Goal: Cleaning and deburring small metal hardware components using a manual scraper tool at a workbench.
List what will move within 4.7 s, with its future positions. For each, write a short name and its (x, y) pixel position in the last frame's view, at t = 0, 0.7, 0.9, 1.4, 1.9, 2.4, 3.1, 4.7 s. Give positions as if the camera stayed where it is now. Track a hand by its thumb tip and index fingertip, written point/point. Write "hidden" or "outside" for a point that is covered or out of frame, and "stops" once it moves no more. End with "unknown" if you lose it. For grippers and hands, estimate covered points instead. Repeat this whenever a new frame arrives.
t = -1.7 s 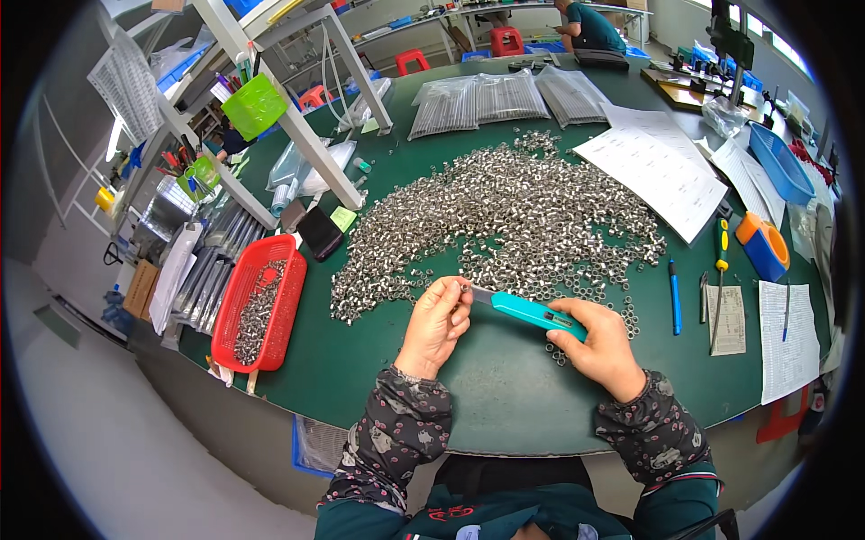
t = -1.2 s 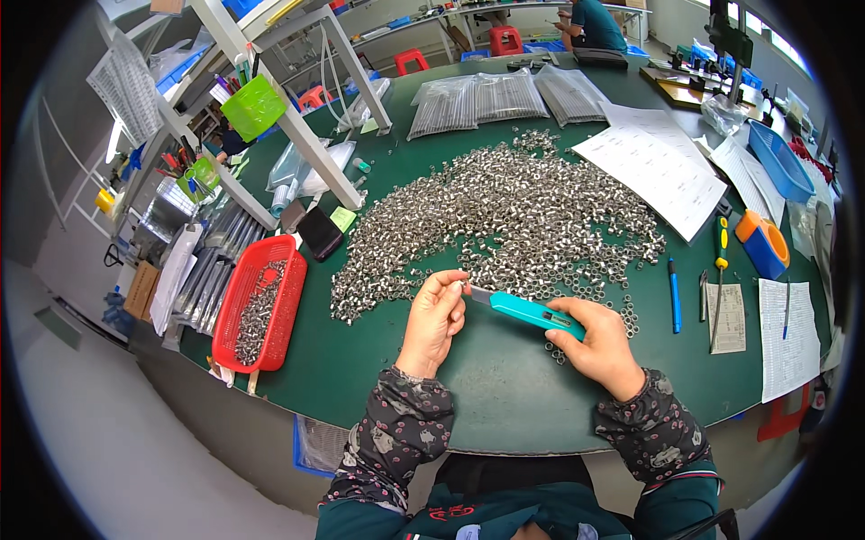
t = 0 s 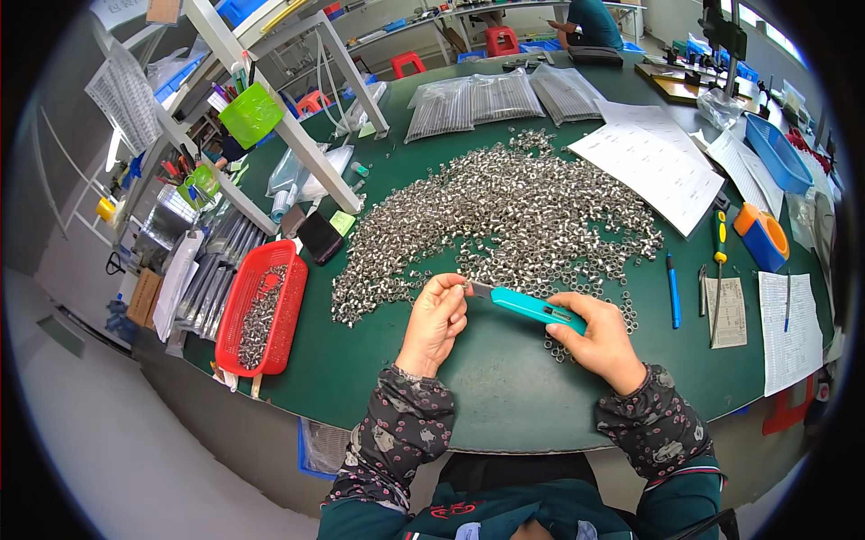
teal utility knife: (528, 306) (525, 310) (527, 308) (523, 314) (536, 294) (536, 292) (559, 260) (523, 315)
left hand: (458, 286)/(463, 280) (450, 282)/(465, 292) (448, 280)/(463, 294) (447, 277)/(462, 298) (450, 280)/(465, 282) (451, 282)/(464, 281) (472, 297)/(475, 300) (454, 288)/(460, 284)
right hand: (551, 330)/(552, 304) (549, 331)/(550, 306) (550, 332)/(551, 306) (547, 336)/(549, 309) (557, 321)/(561, 293) (557, 319)/(561, 292) (572, 293)/(578, 269) (545, 337)/(544, 314)

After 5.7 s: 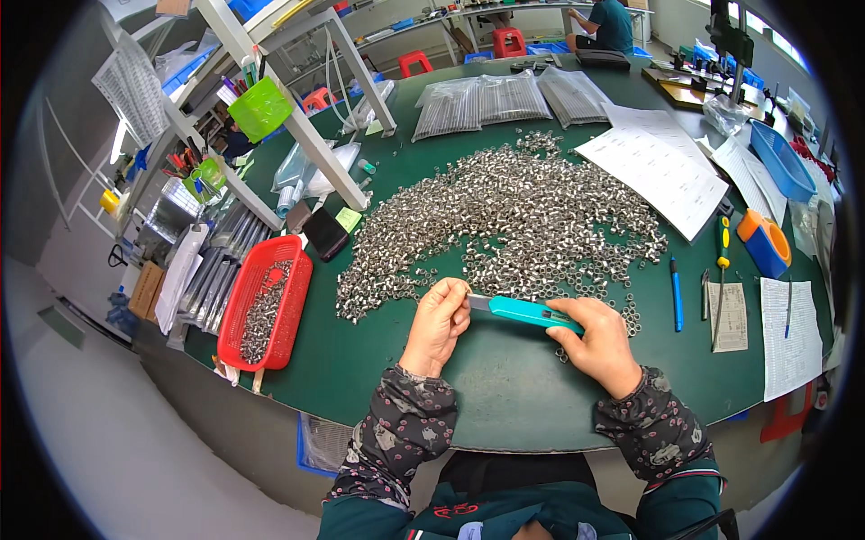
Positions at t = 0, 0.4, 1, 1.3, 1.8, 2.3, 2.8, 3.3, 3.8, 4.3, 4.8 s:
left hand: (456, 283)/(466, 293) (458, 284)/(466, 293) (459, 280)/(464, 283) (458, 282)/(465, 290) (460, 282)/(468, 292) (460, 279)/(468, 295) (459, 278)/(468, 297) (463, 281)/(464, 301) (457, 278)/(464, 303) stops

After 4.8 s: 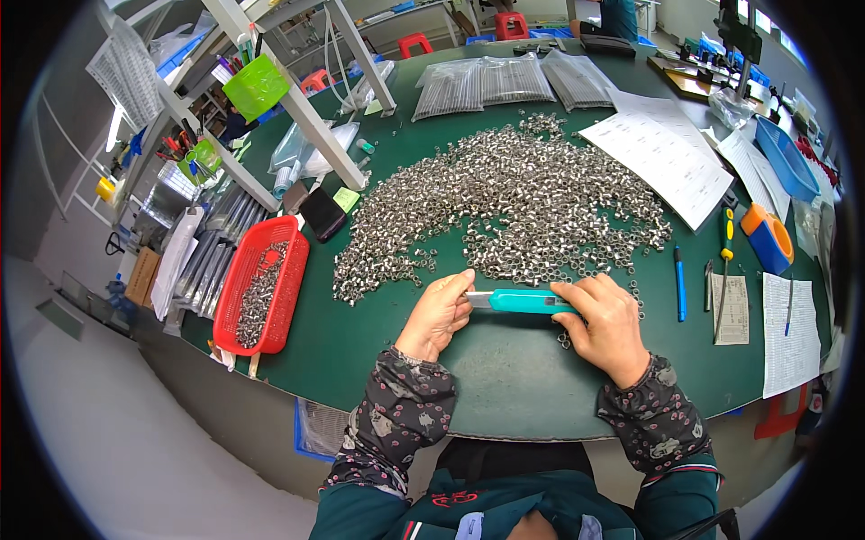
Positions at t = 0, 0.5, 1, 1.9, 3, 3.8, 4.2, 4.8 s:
teal utility knife: (524, 301) (529, 299) (532, 290) (530, 295) (534, 291) (527, 297) (543, 281) (546, 283)
small metal ring: (468, 293) (475, 298) (469, 281) (469, 279) (450, 262) (470, 271) (484, 258) (484, 255)
left hand: (467, 266)/(465, 292) (478, 275)/(467, 297) (455, 259)/(467, 281) (459, 270)/(460, 270) (437, 256)/(448, 259) (460, 264)/(470, 262) (475, 257)/(482, 266) (475, 252)/(483, 255)
right hand: (560, 318)/(558, 290) (571, 310)/(563, 282) (571, 310)/(568, 280) (558, 315)/(560, 287) (560, 314)/(567, 292) (553, 317)/(554, 300) (578, 304)/(581, 279) (573, 306)/(577, 284)

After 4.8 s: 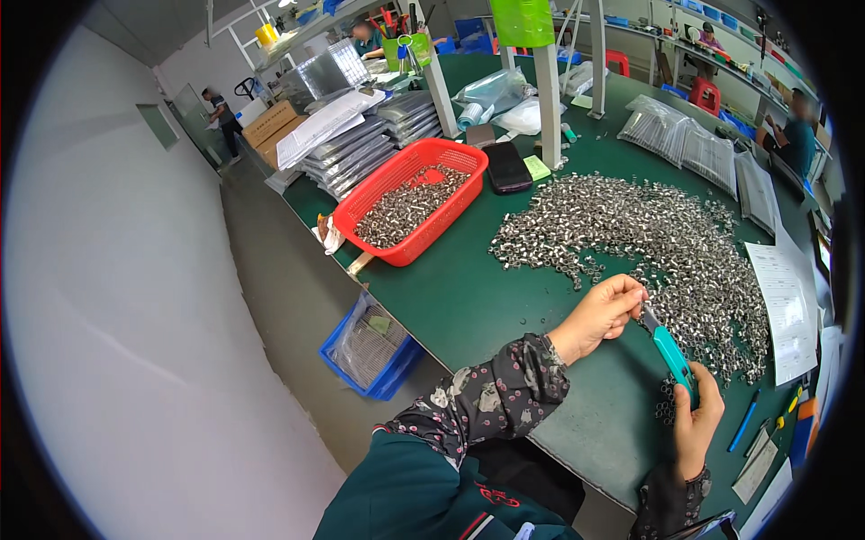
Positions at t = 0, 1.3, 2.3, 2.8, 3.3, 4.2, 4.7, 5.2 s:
teal utility knife: (672, 354) (658, 356) (666, 353) (662, 354) (657, 356) (656, 358) (709, 335) (712, 332)
small metal ring: (643, 300) (625, 312) (616, 293) (622, 298) (623, 304) (620, 309) hidden hidden
left hand: (638, 292)/(641, 299) (625, 295)/(629, 309) (611, 281)/(621, 291) (618, 289)/(629, 289) (621, 291)/(626, 297) (621, 289)/(619, 308) (619, 295)/(623, 309) (641, 387)/(647, 380)
right hand: (680, 386)/(691, 370) (664, 388)/(678, 371) (670, 385)/(688, 368) (666, 387)/(682, 369) (662, 387)/(676, 370) (664, 386)/(675, 370) (706, 370)/(720, 356) (706, 365)/(719, 353)

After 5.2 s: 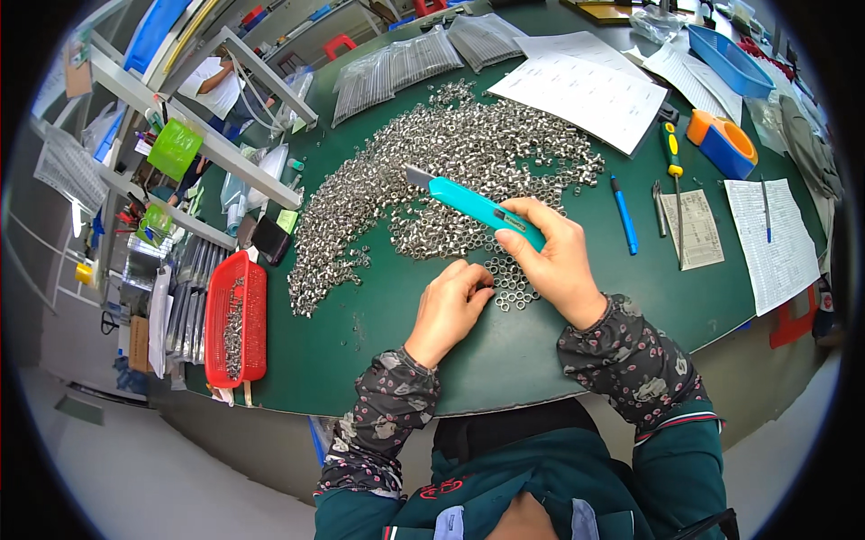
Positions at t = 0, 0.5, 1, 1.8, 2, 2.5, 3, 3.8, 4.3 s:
teal utility knife: (474, 205) (465, 240) (462, 260) (461, 253) (463, 254) (459, 265) (459, 252) (458, 265) (462, 258)
small metal ring: hidden (417, 257) (398, 248) (399, 250) (401, 248) (402, 255) (397, 251) (399, 257) (396, 249)
left hand: (486, 293)/(484, 285) (408, 257)/(409, 256) (384, 249)/(395, 245) (386, 249)/(400, 243) (388, 249)/(401, 239) (391, 249)/(400, 251) (383, 248)/(396, 251) (389, 249)/(402, 261) (384, 247)/(396, 241)
right hand: (498, 234)/(506, 208) (493, 262)/(496, 235) (488, 276)/(488, 252) (491, 269)/(494, 244) (492, 272)/(494, 247) (487, 280)/(487, 258) (491, 273)/(491, 246) stops

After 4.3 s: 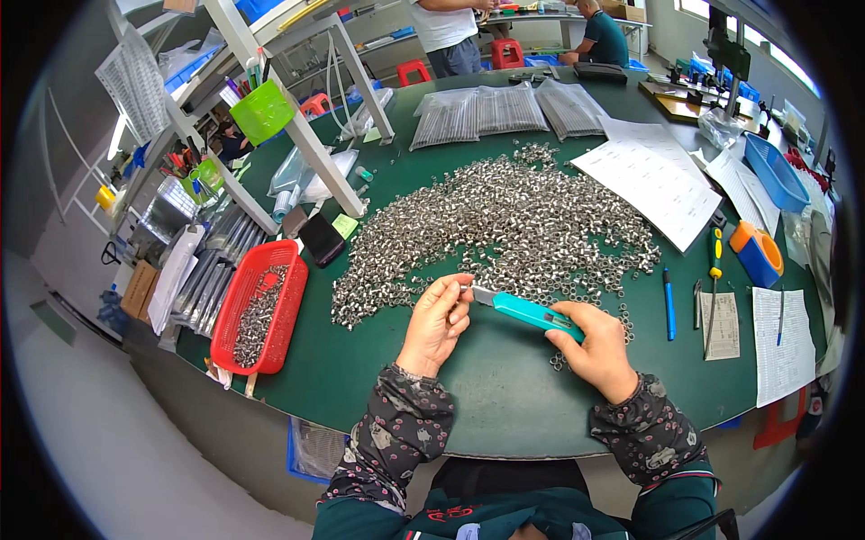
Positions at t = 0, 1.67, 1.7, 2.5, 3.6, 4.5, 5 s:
left hand: (453, 283)/(467, 281) (454, 281)/(467, 296) (452, 281)/(466, 295) (459, 284)/(463, 308) (459, 286)/(469, 290) (459, 284)/(466, 298) (457, 283)/(464, 302)

